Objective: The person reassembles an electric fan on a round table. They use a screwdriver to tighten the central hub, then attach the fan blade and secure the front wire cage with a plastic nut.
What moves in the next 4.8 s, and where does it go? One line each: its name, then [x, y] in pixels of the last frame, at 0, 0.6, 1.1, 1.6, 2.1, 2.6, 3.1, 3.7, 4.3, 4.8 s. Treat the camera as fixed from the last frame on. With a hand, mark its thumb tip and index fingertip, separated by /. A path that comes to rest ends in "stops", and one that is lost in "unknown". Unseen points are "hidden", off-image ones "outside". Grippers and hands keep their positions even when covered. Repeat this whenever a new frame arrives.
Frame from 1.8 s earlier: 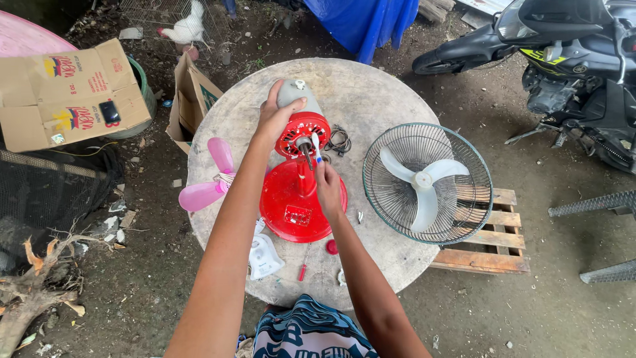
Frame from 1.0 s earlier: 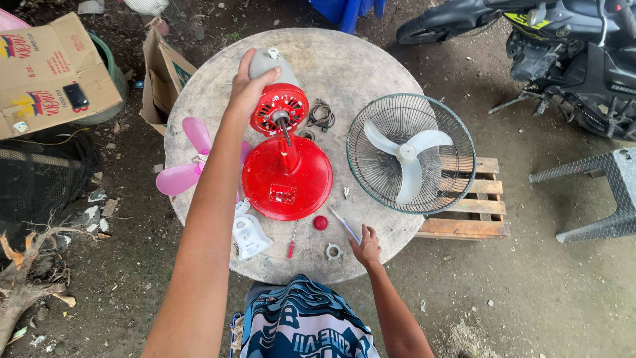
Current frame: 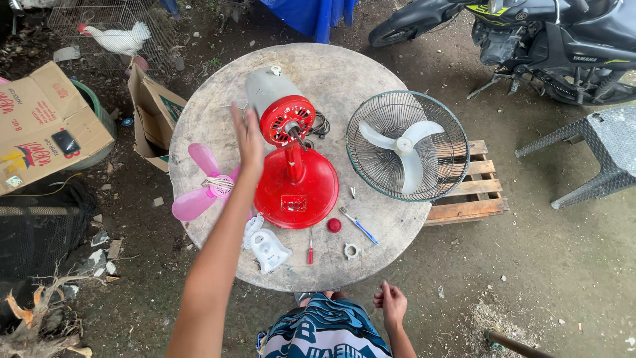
white three-blade fan propeller: [403, 146] [403, 146] [403, 146] [416, 137] [462, 84] [413, 178] [354, 248] [329, 236] [386, 186] [411, 154]
left hand: [250, 100]/[228, 91] [296, 215]/[312, 212] [364, 253]/[368, 250] [338, 279]/[354, 276] [363, 252]/[362, 246] [396, 235]/[365, 197] [358, 270]/[340, 275] [331, 254]/[310, 249] [346, 236]/[331, 219] [322, 283]/[306, 275]
right hand: [382, 273]/[377, 277] [330, 264]/[314, 229] [419, 172]/[420, 158] [421, 166]/[445, 159] [477, 117]/[481, 111] [483, 199]/[467, 193] [417, 235]/[416, 240] [370, 238]/[365, 191] [406, 207]/[409, 178] [405, 172]/[427, 155]

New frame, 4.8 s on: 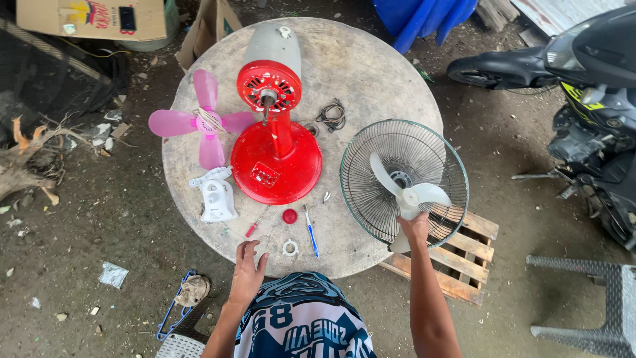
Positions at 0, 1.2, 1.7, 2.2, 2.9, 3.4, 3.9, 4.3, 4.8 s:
white three-blade fan propeller: [409, 198] [400, 189] [392, 183] [330, 210] [274, 215] [286, 202] [294, 188] [298, 175] [298, 175]
green-rimmed wire fan cage: [402, 183] [402, 183] [402, 183] [402, 183] [402, 183] [397, 187] [391, 181] [388, 175] [385, 173]
left hand: [266, 255]/[258, 242] [247, 243]/[245, 237] [246, 242]/[247, 238] [261, 219]/[278, 220] [233, 242]/[241, 239] [252, 216]/[261, 216] [260, 191]/[269, 193] [247, 196]/[257, 200] [240, 202]/[247, 201]
right hand: [391, 210]/[420, 207] [391, 209]/[418, 206] [390, 205]/[390, 207] [359, 249]/[358, 244] [382, 228]/[373, 236] [391, 231]/[383, 242] [389, 229]/[389, 237] [388, 221]/[385, 224] [390, 218]/[387, 216]

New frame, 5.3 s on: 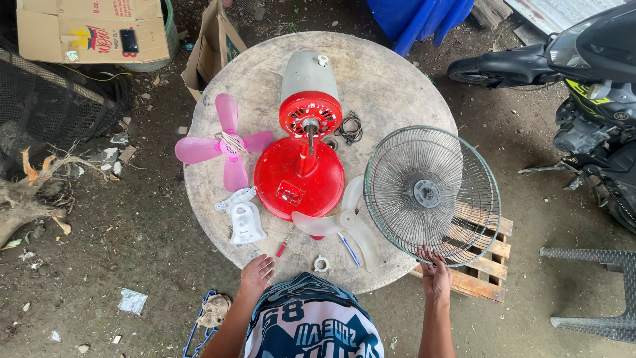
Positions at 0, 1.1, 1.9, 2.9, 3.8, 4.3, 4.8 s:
green-rimmed wire fan cage: [429, 194] [418, 123] [336, 138] [314, 169] [294, 174] [314, 176] [310, 190]
left hand: [263, 248]/[268, 247] [261, 173]/[271, 139] [256, 192]/[258, 173] [229, 175]/[228, 155] [184, 195]/[182, 185] [208, 194]/[195, 176] [227, 211]/[212, 178]
right hand: [434, 252]/[434, 247] [441, 228]/[447, 202] [437, 182]/[420, 171] [384, 152]/[400, 136] [382, 217]/[375, 199] [424, 202]/[404, 196] [415, 200]/[410, 185]

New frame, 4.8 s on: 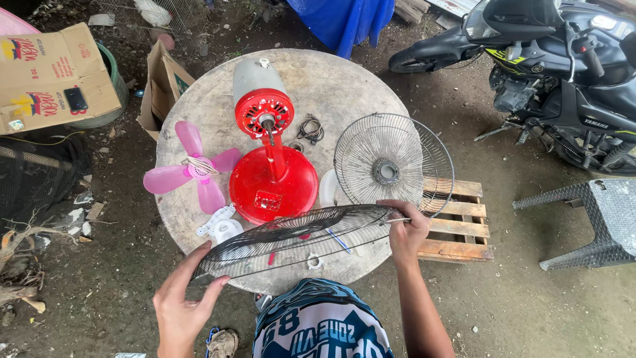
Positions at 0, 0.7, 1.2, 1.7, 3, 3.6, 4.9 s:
green-rimmed wire fan cage: [298, 236] [292, 230] [279, 204] [273, 184] [292, 166] [282, 161] [283, 128]
left hand: [224, 276]/[202, 249] [183, 263]/[188, 257] [186, 265]/[213, 255] [192, 267]/[223, 254] [173, 217]/[190, 209] [207, 211]/[223, 212] [229, 191]/[246, 192]
right hand: [394, 216]/[386, 204] [454, 220]/[438, 179] [365, 251]/[345, 230] [364, 241]/[354, 220] [409, 164]/[397, 152] [405, 128]/[400, 121] [390, 64]/[382, 59]

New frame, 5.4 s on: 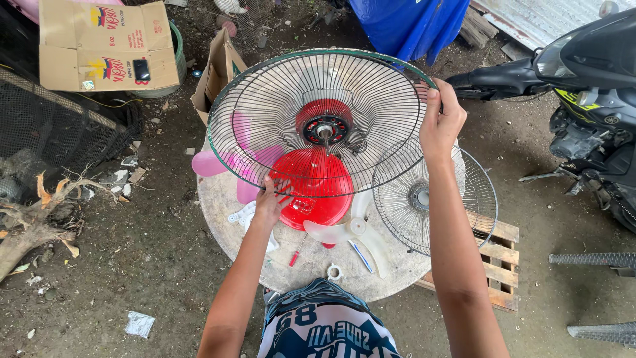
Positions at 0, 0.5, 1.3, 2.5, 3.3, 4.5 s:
left hand: [265, 173]/[279, 178] [268, 174]/[283, 177] [260, 176]/[274, 182] [255, 160]/[269, 171] [250, 167]/[263, 177] [322, 157]/[321, 125]
right hand: [433, 86]/[430, 79] [428, 83]/[425, 78] [437, 83]/[431, 78] [408, 98]/[430, 86] [402, 92]/[420, 89] [401, 101]/[419, 98]

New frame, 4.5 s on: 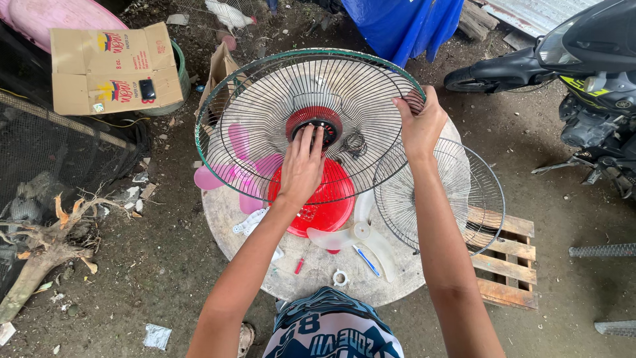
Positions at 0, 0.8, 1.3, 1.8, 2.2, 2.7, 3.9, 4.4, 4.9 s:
white three-blade fan propeller: [361, 230] [361, 230] [361, 230] [361, 230] [361, 230] [361, 230] [376, 256] [364, 240] [364, 240]
green-rimmed wire fan cage: [312, 128] [306, 139] [285, 139] [258, 143] [263, 149] [303, 155] [319, 139] [313, 137] [311, 129]
left hand: [321, 159]/[318, 128] [311, 167]/[310, 138] [295, 167]/[293, 137] [272, 171]/[271, 144] [266, 178]/[270, 148] [300, 186]/[303, 154] [320, 173]/[324, 138] [311, 172]/[319, 135] [309, 153]/[316, 123]
right hand: [394, 99]/[412, 94] [424, 199]/[418, 199] [366, 310]/[372, 318] [359, 290]/[359, 295] [325, 278]/[326, 277] [311, 307]/[311, 298] [354, 283]/[353, 285] [340, 269]/[336, 268] [363, 283]/[361, 282]

